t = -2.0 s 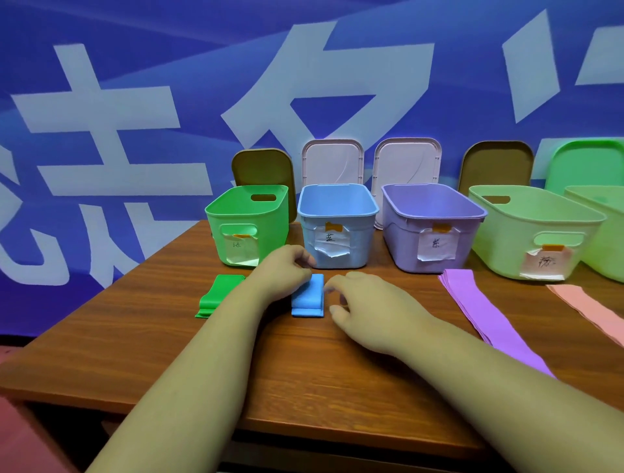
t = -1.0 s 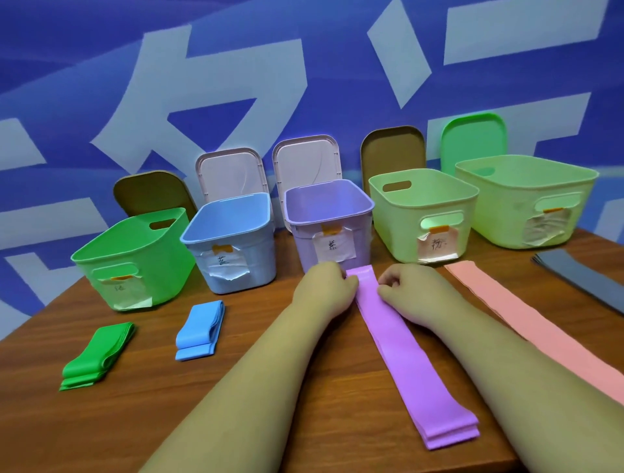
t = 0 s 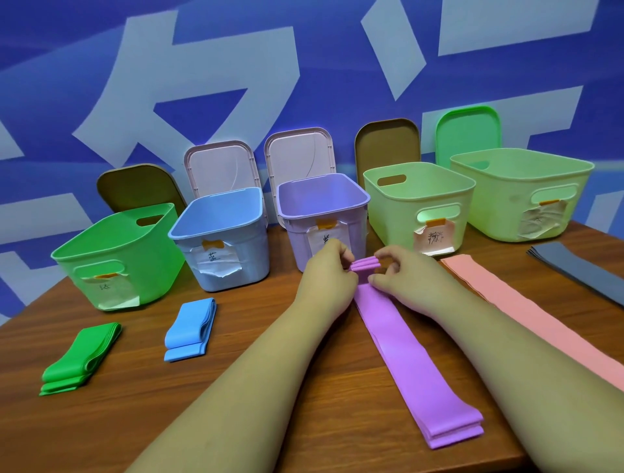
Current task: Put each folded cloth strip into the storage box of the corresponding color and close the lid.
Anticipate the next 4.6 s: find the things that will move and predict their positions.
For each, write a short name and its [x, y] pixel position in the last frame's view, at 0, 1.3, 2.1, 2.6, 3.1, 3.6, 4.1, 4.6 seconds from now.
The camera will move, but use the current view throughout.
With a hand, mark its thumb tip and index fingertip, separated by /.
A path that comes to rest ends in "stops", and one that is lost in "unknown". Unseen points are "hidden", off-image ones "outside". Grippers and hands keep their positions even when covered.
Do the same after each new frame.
purple cloth strip bundle: [404, 353] [391, 338] [389, 335] [387, 333] [370, 302] [372, 308] [371, 310] [368, 311]
left hand: [347, 273]/[351, 263] [346, 277]/[356, 262] [355, 284]/[352, 270] [360, 288]/[354, 273] [361, 283]/[358, 272] [360, 296]/[358, 278] [348, 285]/[364, 280] [357, 290]/[360, 280]
right hand: [372, 277]/[372, 258] [379, 291]/[375, 288] [381, 264]/[375, 287] [370, 289]/[370, 282] [367, 254]/[369, 245] [390, 295]/[368, 285] [377, 328]/[369, 312] [361, 341]/[359, 307]

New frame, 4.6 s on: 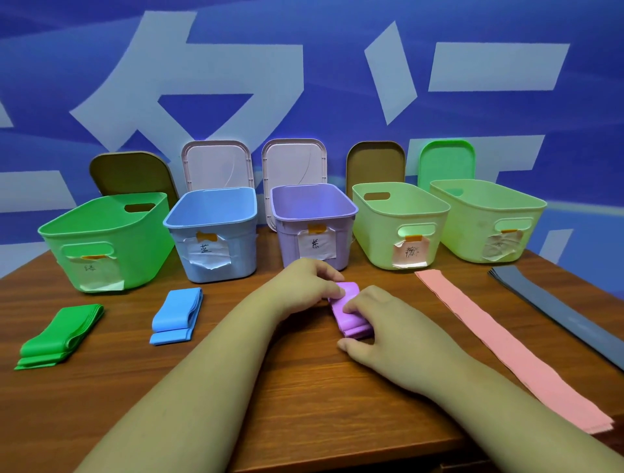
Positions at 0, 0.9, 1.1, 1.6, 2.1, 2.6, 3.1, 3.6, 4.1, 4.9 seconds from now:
purple cloth strip bundle: [348, 311] [327, 294] [327, 289] stops
pink cloth strip bundle: [499, 341] [499, 341] [499, 341] [499, 341] [499, 341] [517, 352] [517, 345] [511, 343] [498, 329] [505, 339]
left hand: [340, 292]/[343, 283] [318, 273]/[310, 272] [309, 260]/[309, 266] [423, 276]/[419, 277] [434, 274]/[415, 281] [436, 280]/[438, 272] [428, 269]/[432, 255] [449, 293]/[435, 267] [426, 280]/[432, 270] [424, 282]/[432, 271]
right hand: [341, 336]/[341, 306] [332, 317]/[324, 287] [352, 306]/[347, 279] [467, 287]/[467, 278] [459, 303]/[457, 289] [459, 278]/[467, 290] [452, 275]/[470, 282] [457, 261]/[453, 259] [471, 270]/[466, 266] [475, 308]/[470, 303]

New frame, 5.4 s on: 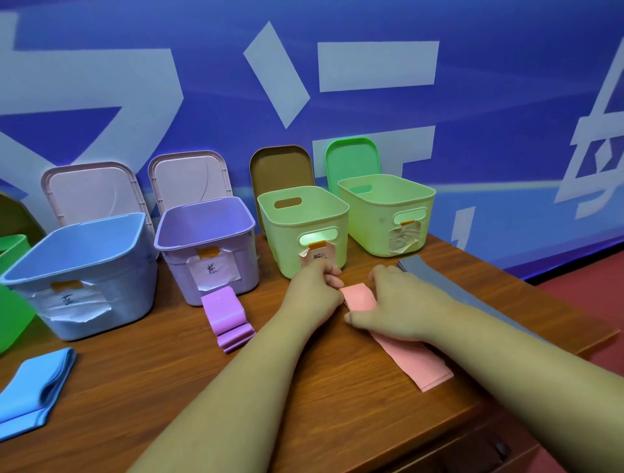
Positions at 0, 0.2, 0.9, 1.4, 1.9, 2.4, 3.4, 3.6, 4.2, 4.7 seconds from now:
pink cloth strip bundle: [398, 346] [396, 351] [391, 334] [390, 333] [360, 302] [363, 309] [359, 301] [365, 304] [355, 301] [370, 293]
left hand: [334, 294]/[339, 276] [328, 292]/[339, 274] [323, 285]/[332, 272] [330, 283]/[335, 269] [343, 288]/[345, 278] [339, 293]/[344, 285] [336, 290]/[345, 288] [349, 291]/[348, 284] [325, 286]/[331, 269] [381, 264]/[388, 262]
right hand: [347, 318]/[371, 286] [350, 315]/[369, 287] [361, 291]/[346, 278] [360, 290]/[360, 286] [352, 253]/[355, 248] [372, 289]/[371, 283] [356, 312]/[370, 286] [358, 311]/[373, 289] [350, 316]/[367, 290] [408, 290]/[415, 271]

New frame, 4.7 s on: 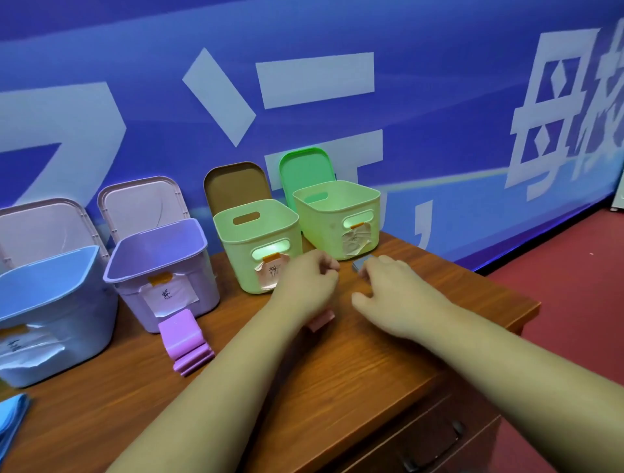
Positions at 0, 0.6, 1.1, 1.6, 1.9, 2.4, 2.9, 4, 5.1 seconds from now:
gray cloth strip bundle: [362, 264] [399, 285] [397, 283] [430, 308] [429, 306] [413, 297] [413, 297] [421, 301] [415, 299]
left hand: [329, 269]/[337, 266] [366, 263]/[356, 252] [365, 264]/[362, 246] [362, 261]/[361, 241] [365, 259]/[360, 238] [373, 261]/[361, 246] [366, 264]/[366, 250] [362, 270]/[375, 255] [343, 266]/[353, 248]
right hand: [353, 291]/[361, 271] [397, 299]/[419, 279] [398, 296]/[417, 283] [399, 257]/[394, 247] [386, 253]/[378, 251] [380, 236]/[375, 233] [401, 245]/[390, 242] [414, 276]/[397, 276] [363, 270]/[377, 265]

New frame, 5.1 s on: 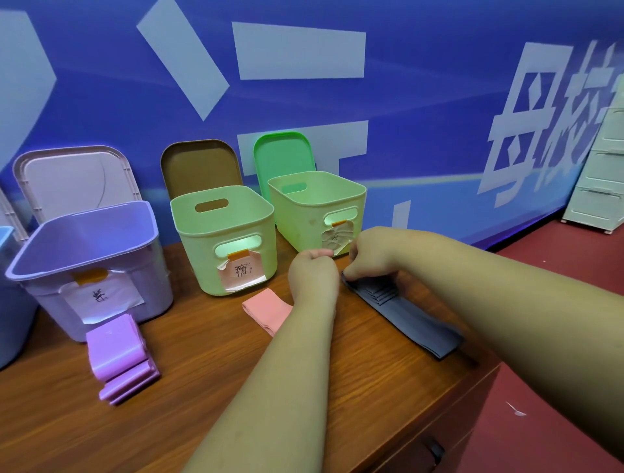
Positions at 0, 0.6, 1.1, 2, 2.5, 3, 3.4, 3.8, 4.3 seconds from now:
gray cloth strip bundle: [400, 311] [399, 311] [395, 309] [387, 295] [388, 297] [385, 291] stops
left hand: [322, 269]/[334, 249] [322, 269]/[334, 250] [323, 269]/[335, 253] [366, 272]/[353, 276] [370, 285]/[361, 272] [366, 276]/[353, 275] [363, 271]/[350, 275] [369, 273]/[347, 276] [363, 276]/[347, 273]
right hand: [345, 275]/[359, 270] [343, 277]/[360, 272] [345, 267]/[364, 269] [359, 240]/[370, 232] [374, 271]/[385, 259] [353, 245]/[364, 238] [348, 223]/[372, 255] [377, 248]/[359, 235] [374, 250]/[355, 236]

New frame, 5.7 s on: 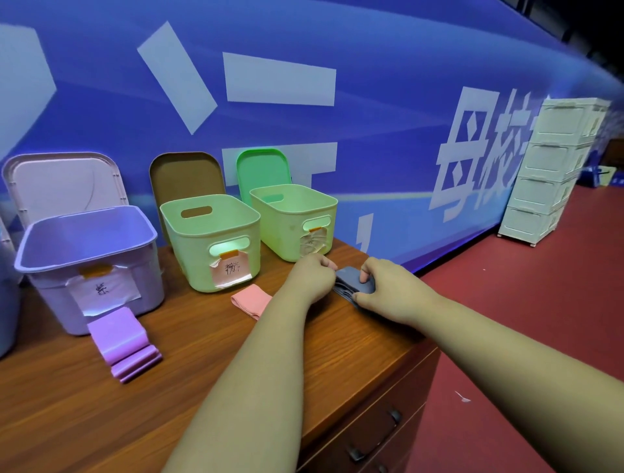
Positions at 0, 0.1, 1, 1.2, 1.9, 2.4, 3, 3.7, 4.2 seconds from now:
gray cloth strip bundle: [352, 283] [353, 283] [362, 282] [366, 270] [345, 192] [310, 166] [308, 216] [304, 231] [300, 173]
left hand: [328, 274]/[337, 270] [330, 264]/[333, 272] [344, 278]/[348, 270] [348, 275]/[347, 263] [339, 225]/[324, 217] [294, 201]/[291, 200] [292, 206]/[299, 206] [292, 201]/[298, 197] [270, 248]/[280, 249]
right hand: [355, 296]/[365, 282] [354, 298]/[365, 281] [365, 290]/[371, 284] [367, 291]/[378, 293] [349, 198]/[361, 189] [314, 165]/[313, 164] [310, 214]/[304, 220] [304, 228]/[299, 227] [296, 187]/[292, 188]

